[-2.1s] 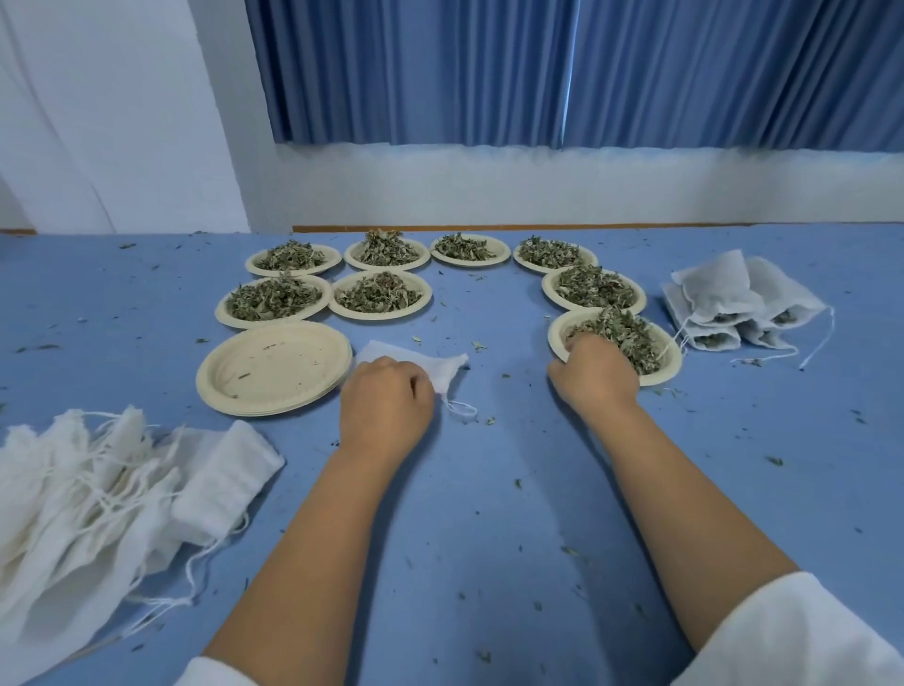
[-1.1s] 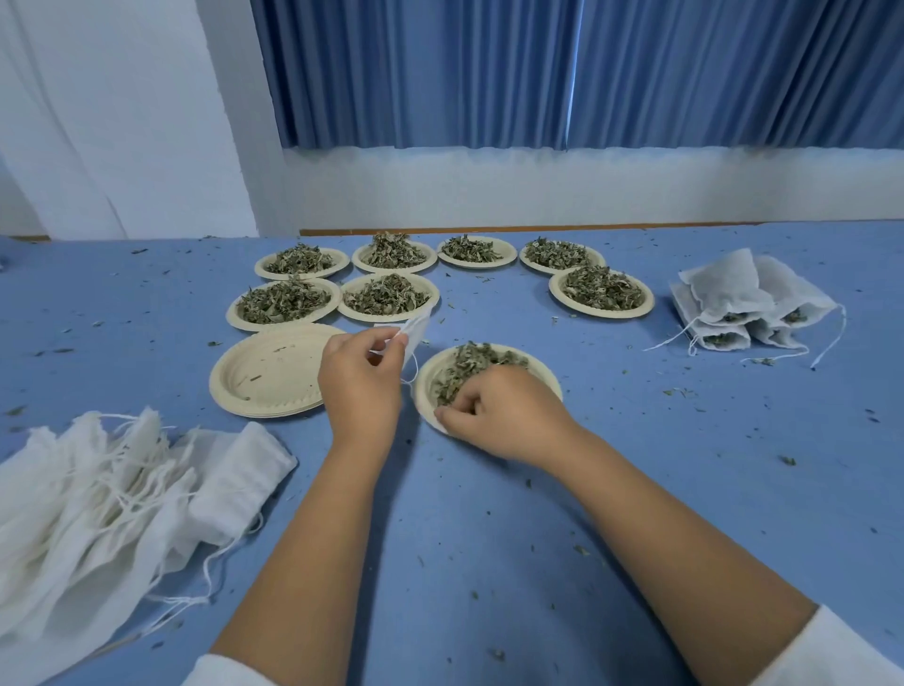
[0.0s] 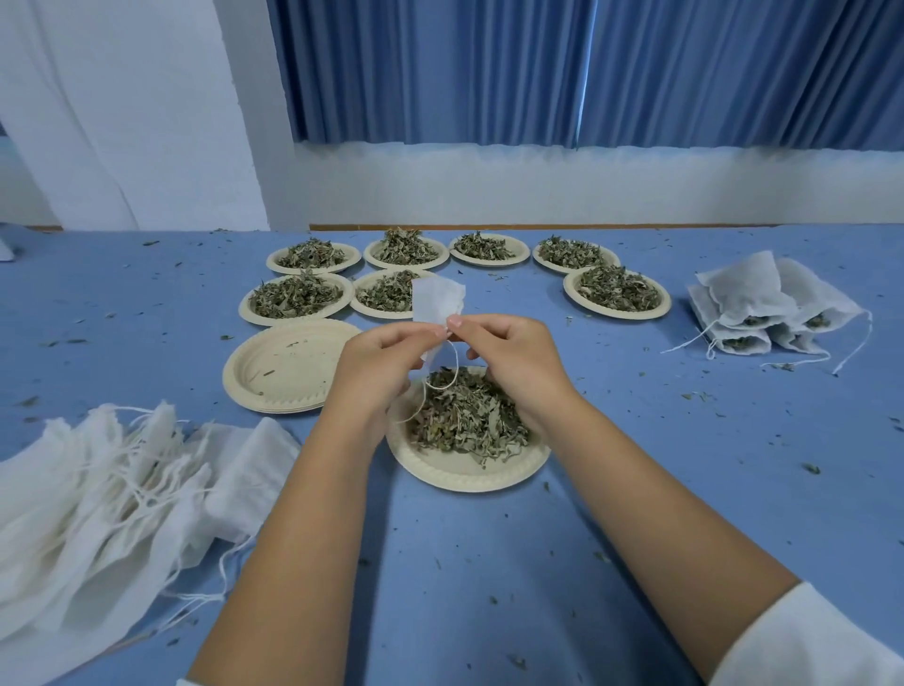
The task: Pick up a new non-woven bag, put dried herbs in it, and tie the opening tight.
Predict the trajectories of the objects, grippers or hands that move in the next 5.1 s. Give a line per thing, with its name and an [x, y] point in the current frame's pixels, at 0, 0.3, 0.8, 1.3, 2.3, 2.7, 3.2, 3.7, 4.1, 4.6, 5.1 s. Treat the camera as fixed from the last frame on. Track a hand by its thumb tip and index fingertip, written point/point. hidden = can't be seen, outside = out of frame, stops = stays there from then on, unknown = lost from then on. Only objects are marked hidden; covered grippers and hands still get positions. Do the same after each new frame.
white non-woven drawstring bag: [436, 308] [436, 321] [417, 321] [402, 317] [434, 348] [429, 342] [444, 355] [443, 360] [453, 359] [439, 337] [440, 353]
clump of dried herbs: hidden hidden hidden hidden [456, 402] [464, 379] [451, 331] [474, 357] [471, 364] [470, 366] [455, 359]
left hand: [444, 327]/[446, 331] [400, 318]/[410, 321] [382, 326]/[390, 328] [370, 319]/[379, 319] [417, 358]/[416, 339] [405, 353]/[416, 320] [437, 356]/[435, 330] [432, 348]/[420, 323] [447, 365]/[454, 346] [453, 359]/[459, 358] [444, 356]/[452, 360]
right hand: [451, 315]/[444, 325] [459, 323]/[457, 329] [428, 378]/[405, 378] [435, 367]/[415, 328] [441, 418]/[437, 391] [448, 384]/[461, 376] [450, 333]/[455, 342] [468, 360]/[484, 359] [462, 370]/[471, 361] [463, 369]/[471, 352] [460, 358]/[455, 341]

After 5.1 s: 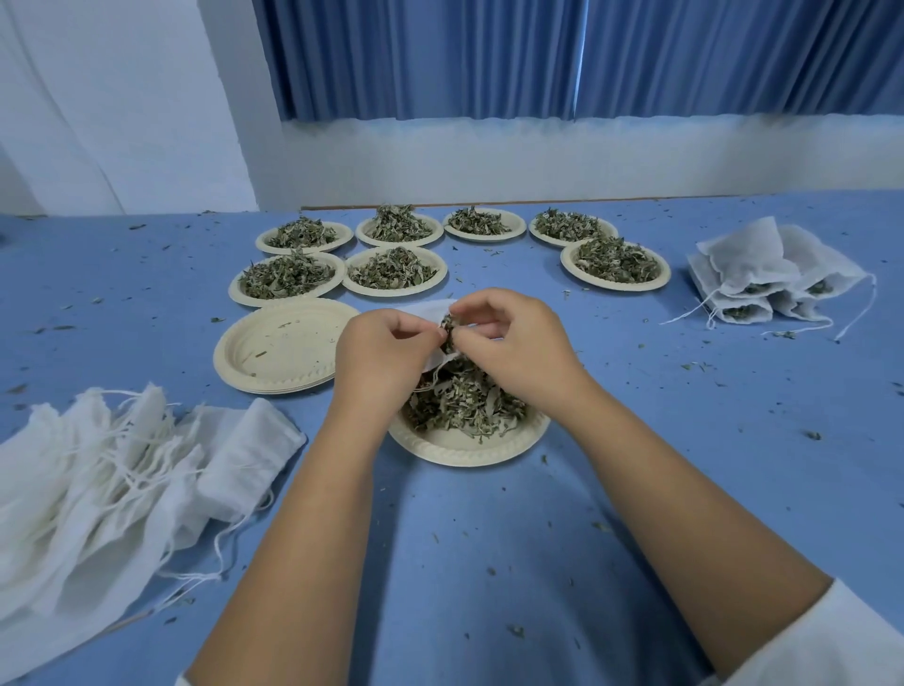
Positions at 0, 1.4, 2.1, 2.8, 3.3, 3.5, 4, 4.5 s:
white non-woven drawstring bag: [434, 328] [434, 333] [430, 328] [438, 348] [443, 346] [449, 351] [435, 346] [436, 343]
clump of dried herbs: hidden [461, 386] [480, 307] [454, 325] [446, 335] [449, 333] [437, 330] [438, 329]
left hand: [437, 331]/[446, 334] [409, 318]/[413, 319] [401, 309]/[412, 310] [421, 320]/[445, 319] [433, 317]/[444, 321] [437, 318]/[450, 319] [422, 311]/[432, 311] [426, 309]/[434, 310]
right hand: [454, 332]/[448, 315] [455, 400]/[448, 378] [470, 304]/[480, 284] [450, 334]/[451, 314] [457, 340]/[452, 314] [456, 335]/[455, 326] [457, 344]/[429, 346] [457, 341]/[431, 331]

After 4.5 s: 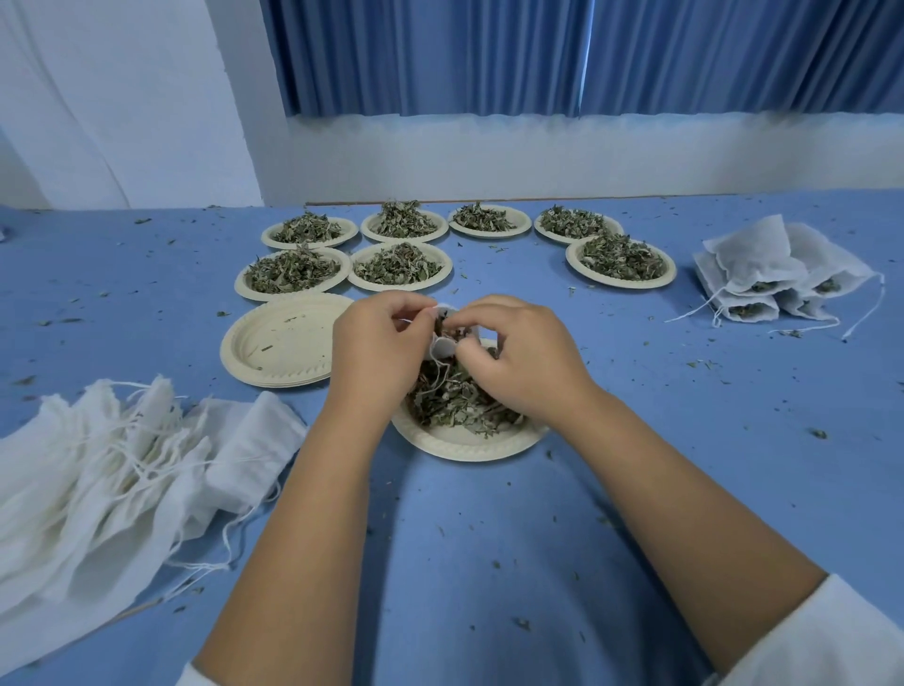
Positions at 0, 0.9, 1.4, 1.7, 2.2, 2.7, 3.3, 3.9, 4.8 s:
white non-woven drawstring bag: [442, 338] [434, 326] [431, 324] [428, 326] [431, 326] [433, 322] [440, 342] [445, 351] [445, 355]
clump of dried herbs: hidden hidden [459, 384] [464, 367] [466, 383] [466, 345] [463, 312] [457, 341] [466, 343]
left hand: [433, 304]/[441, 305] [403, 295]/[413, 290] [398, 296]/[408, 287] [396, 294]/[407, 289] [399, 297]/[410, 289] [409, 301]/[422, 303] [425, 313]/[434, 312] [441, 308]/[451, 311] [447, 306]/[454, 311]
right hand: [464, 335]/[438, 326] [497, 317]/[474, 328] [443, 394]/[439, 373] [452, 371]/[449, 356] [460, 396]/[452, 364] [463, 344]/[472, 320] [464, 302]/[469, 286] [470, 346]/[454, 328] [452, 333]/[449, 331]

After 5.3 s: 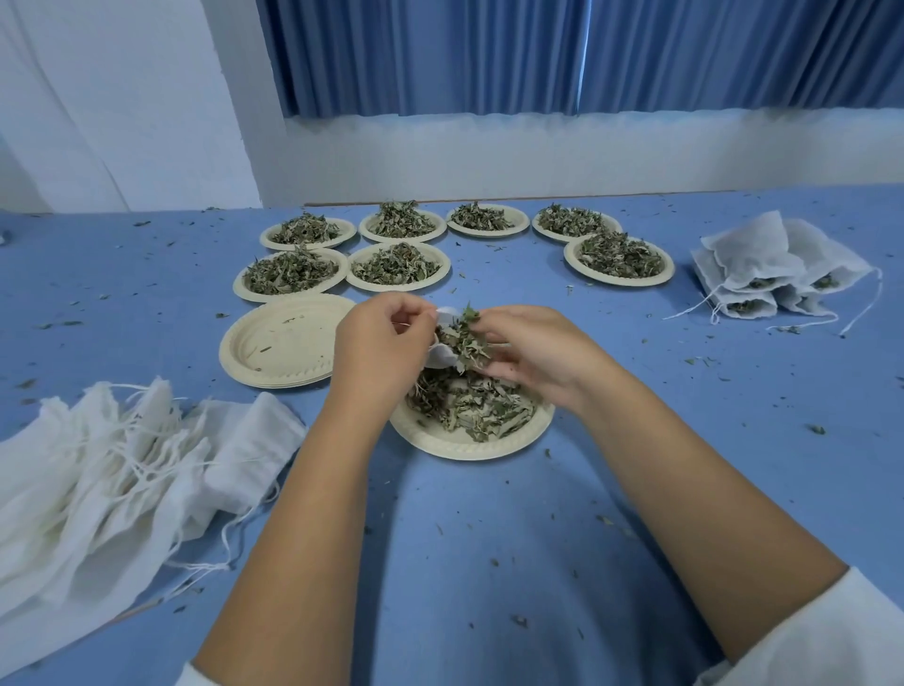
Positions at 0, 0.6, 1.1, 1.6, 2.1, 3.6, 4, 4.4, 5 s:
clump of dried herbs: [463, 339] [449, 331] [446, 329] [442, 327] hidden hidden hidden hidden hidden
left hand: [435, 307]/[442, 312] [423, 304]/[432, 308] [448, 318]/[459, 319] [418, 301]/[431, 302] [422, 306]/[433, 306] [412, 300]/[425, 302] [430, 308]/[444, 312] [401, 293]/[412, 291] [401, 297]/[414, 297]
right hand: [463, 327]/[463, 326] [467, 326]/[478, 309] [460, 332]/[451, 337] [454, 328]/[471, 322] [444, 353]/[427, 344] [458, 350]/[434, 327] [457, 383]/[453, 380] [472, 355]/[463, 336] [441, 411]/[442, 391]

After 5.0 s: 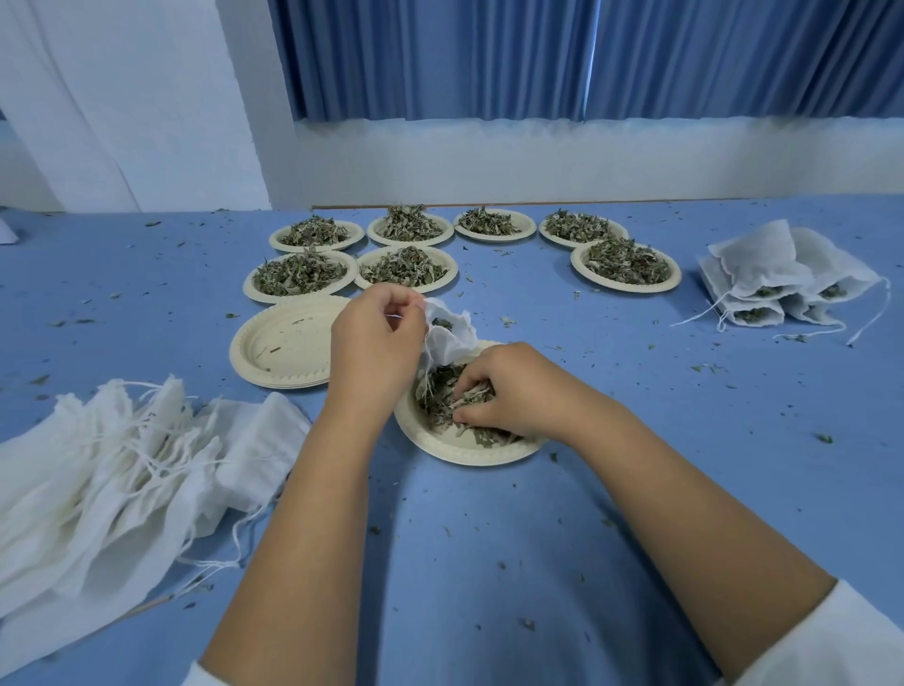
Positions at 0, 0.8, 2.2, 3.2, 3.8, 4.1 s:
white non-woven drawstring bag: [448, 337] [453, 339] [459, 347] [441, 333] [430, 324] [434, 326]
clump of dried herbs: [470, 397] [495, 300] [465, 330] [441, 322] hidden hidden
left hand: [412, 300]/[425, 300] [425, 304]/[438, 307] [442, 312]/[453, 316] [410, 304]/[427, 306] [395, 287]/[407, 288] [398, 293]/[411, 292]
right hand: [449, 413]/[450, 393] [486, 290]/[485, 275] [475, 336]/[452, 311] [502, 321]/[465, 332] [423, 420]/[422, 384] [420, 424]/[413, 384]

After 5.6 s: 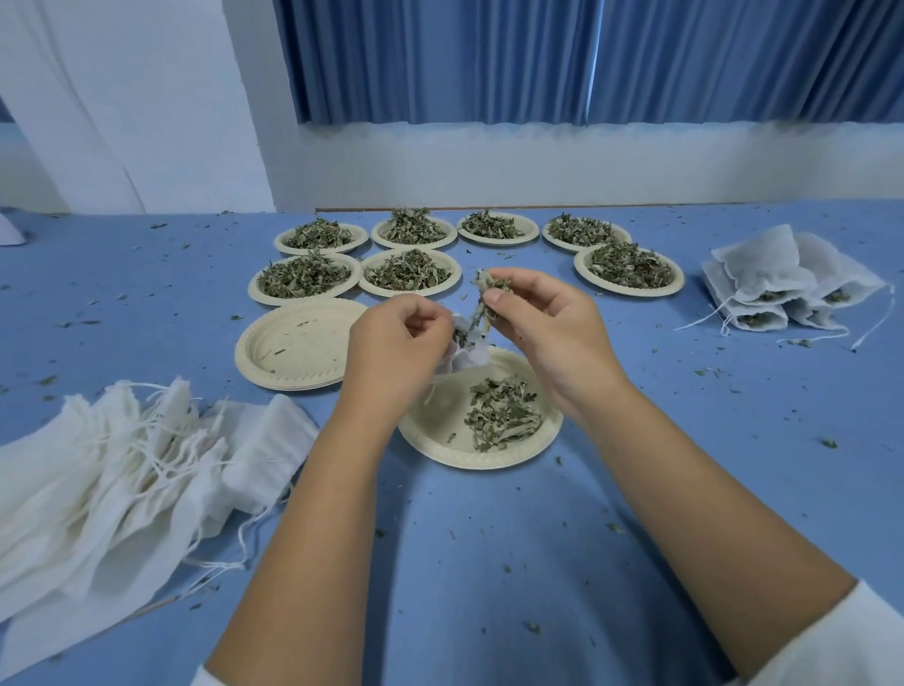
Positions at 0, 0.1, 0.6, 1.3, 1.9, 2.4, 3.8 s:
clump of dried herbs: [486, 300] [484, 300] [464, 321] [471, 335] [470, 341] [470, 347] [460, 340]
left hand: [442, 314]/[455, 321] [450, 317]/[462, 325] [433, 318]/[449, 313] [454, 334]/[458, 329] [446, 324]/[455, 332] [438, 316]/[448, 321] [436, 321]/[448, 322]
right hand: [481, 295]/[481, 275] [481, 295]/[483, 274] [461, 328]/[461, 310] [464, 346]/[461, 322] [468, 326]/[456, 347] [508, 315]/[478, 347] [472, 339]/[462, 328]

